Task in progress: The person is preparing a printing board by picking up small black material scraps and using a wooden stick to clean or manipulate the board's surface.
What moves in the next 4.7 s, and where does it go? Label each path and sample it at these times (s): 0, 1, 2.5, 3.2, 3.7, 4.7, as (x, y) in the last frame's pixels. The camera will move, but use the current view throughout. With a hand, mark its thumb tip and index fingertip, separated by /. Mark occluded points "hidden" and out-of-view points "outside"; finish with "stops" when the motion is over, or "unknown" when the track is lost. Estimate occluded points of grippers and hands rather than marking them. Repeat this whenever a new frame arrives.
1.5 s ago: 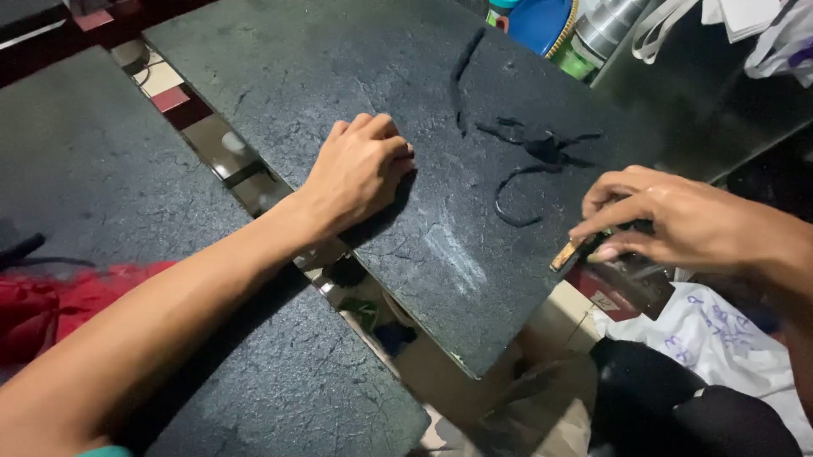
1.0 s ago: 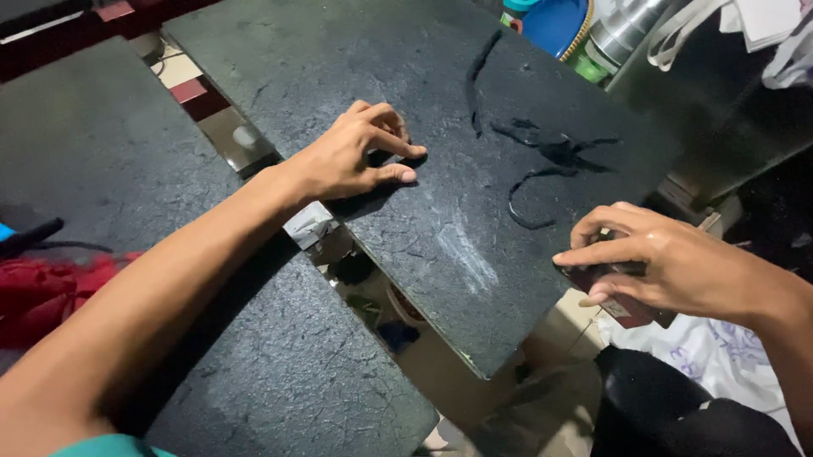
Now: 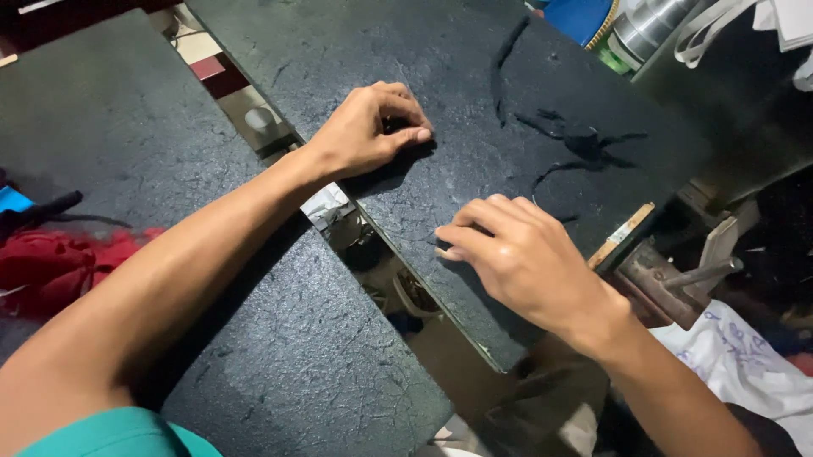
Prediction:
left hand: (431, 135)/(431, 136) (416, 92)/(421, 108) (394, 75)/(407, 79) (403, 87)/(411, 91) (404, 89)/(412, 93) (510, 255)/(538, 221)
right hand: (447, 245)/(447, 240) (481, 215)/(470, 234) (447, 131)/(441, 138) (469, 156)/(466, 158) (446, 159)/(439, 163) (611, 148)/(591, 126)

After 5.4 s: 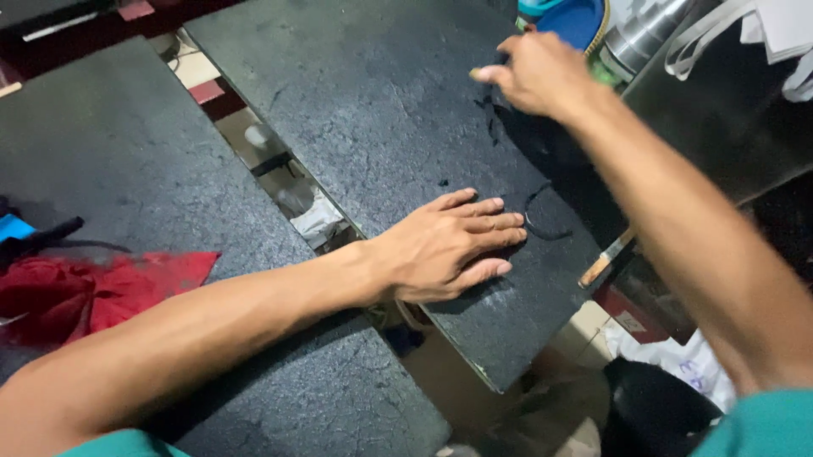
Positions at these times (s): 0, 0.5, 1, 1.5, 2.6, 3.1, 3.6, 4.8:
long black fabric strip: (490, 107) (488, 58) (500, 167) (512, 272) (492, 270) (499, 260) hidden hidden
left hand: (506, 270)/(527, 234) (503, 264)/(520, 225) (501, 273)/(527, 221) (484, 191)/(479, 205) (401, 107)/(390, 140) (404, 108)/(396, 136) (405, 109)/(402, 132) (408, 120)/(411, 127)
right hand: (471, 76)/(503, 47) (528, 4)/(519, 20) (574, 166)/(572, 151) (523, 274)/(509, 261) (500, 281)/(497, 271) (488, 362)/(491, 274) (455, 271)/(462, 205) (504, 258)/(493, 266)

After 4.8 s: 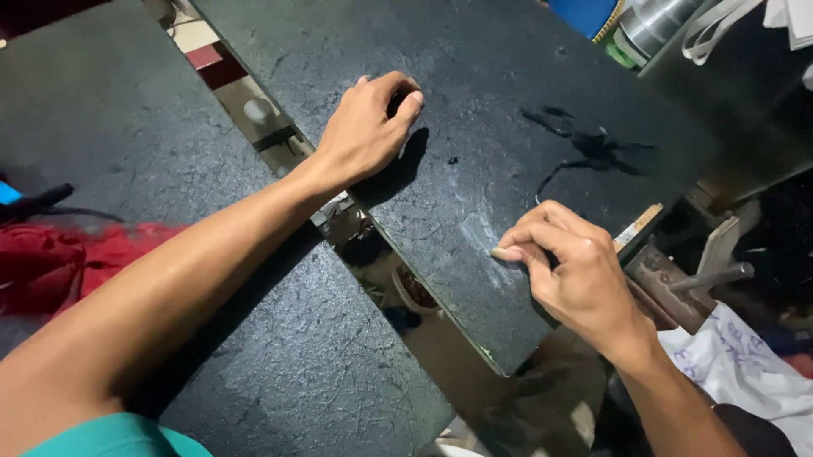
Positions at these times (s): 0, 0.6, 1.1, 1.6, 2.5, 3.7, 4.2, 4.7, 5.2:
long black fabric strip: hidden hidden hidden hidden hidden hidden (535, 337) (525, 246) (543, 265)
left hand: (418, 91)/(420, 99) (417, 94)/(418, 99) (420, 95)/(419, 102) (418, 94)/(419, 103) (446, 116)/(446, 107) (502, 188)/(501, 178) (503, 185)/(495, 177) (515, 243)/(524, 211) (510, 248)/(507, 234)
right hand: (514, 240)/(502, 249) (513, 206)/(499, 215) (505, 205)/(499, 217) (510, 223)/(501, 243) (523, 280)/(510, 304) (544, 333)/(520, 353) (566, 308)/(526, 322) (541, 236)/(530, 232) (504, 395)/(500, 367)

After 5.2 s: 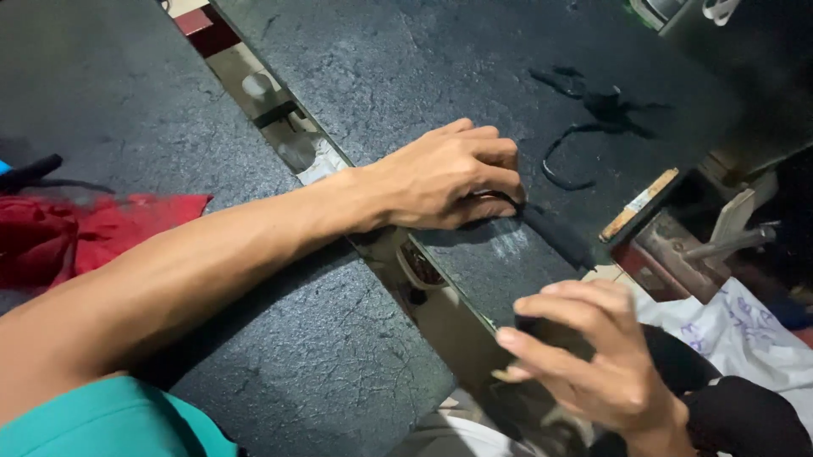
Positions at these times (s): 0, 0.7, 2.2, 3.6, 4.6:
left hand: (514, 214)/(512, 199) (514, 214)/(512, 199) (514, 213)/(512, 199) (512, 148)/(525, 140) (406, 27)/(422, 27)
right hand: (507, 361)/(502, 334) (510, 340)/(513, 335) (532, 319)/(521, 339) (630, 194)/(623, 246) (502, 137)/(464, 113)

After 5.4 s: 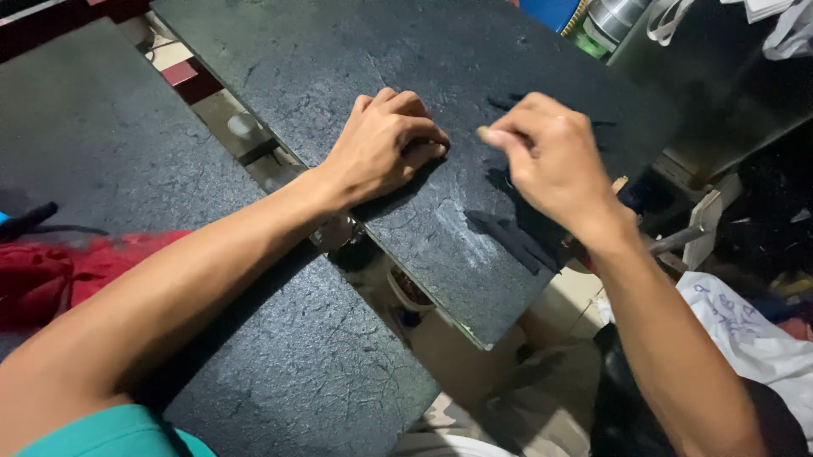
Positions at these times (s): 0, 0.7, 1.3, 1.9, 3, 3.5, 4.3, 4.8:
wooden stick tool with a white band: (616, 188) (616, 188) (605, 206) (583, 223) (596, 216) (655, 126) (512, 101) (408, 72)
left hand: (437, 152)/(434, 149) (418, 89)/(408, 112) (421, 127)/(429, 110) (413, 114)/(426, 100) (417, 120)/(426, 104) (450, 141)/(458, 111) (485, 163)/(478, 125) (371, 87)/(382, 79)
right hand: (488, 132)/(492, 139) (609, 179)/(615, 185) (605, 256)/(566, 232) (580, 255)/(559, 236) (603, 232)/(614, 232) (657, 150)/(657, 116) (501, 113)/(508, 96) (635, 193)/(639, 177)

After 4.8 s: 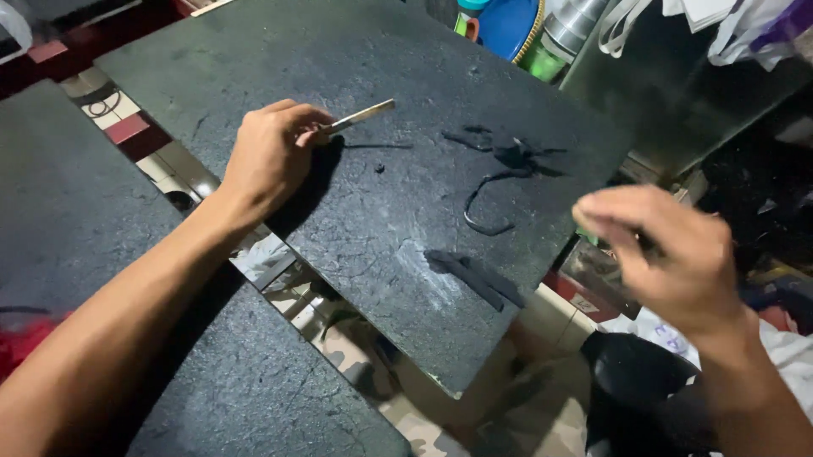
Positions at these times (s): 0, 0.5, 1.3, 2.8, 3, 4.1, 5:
wooden stick tool with a white band: (349, 122) (335, 113) (332, 115) (338, 112) stops
left hand: (321, 132)/(332, 123) (306, 123)/(314, 120) (319, 122)/(307, 107) (328, 125)/(312, 108) (328, 124)/(311, 107) (327, 127)/(313, 108) (333, 127)/(317, 109)
right hand: (585, 226)/(584, 213) (591, 253)/(600, 235) (572, 238)/(575, 223) (568, 225)/(572, 227) (572, 227)/(576, 227) (574, 248)/(578, 221) (580, 218)/(574, 232)

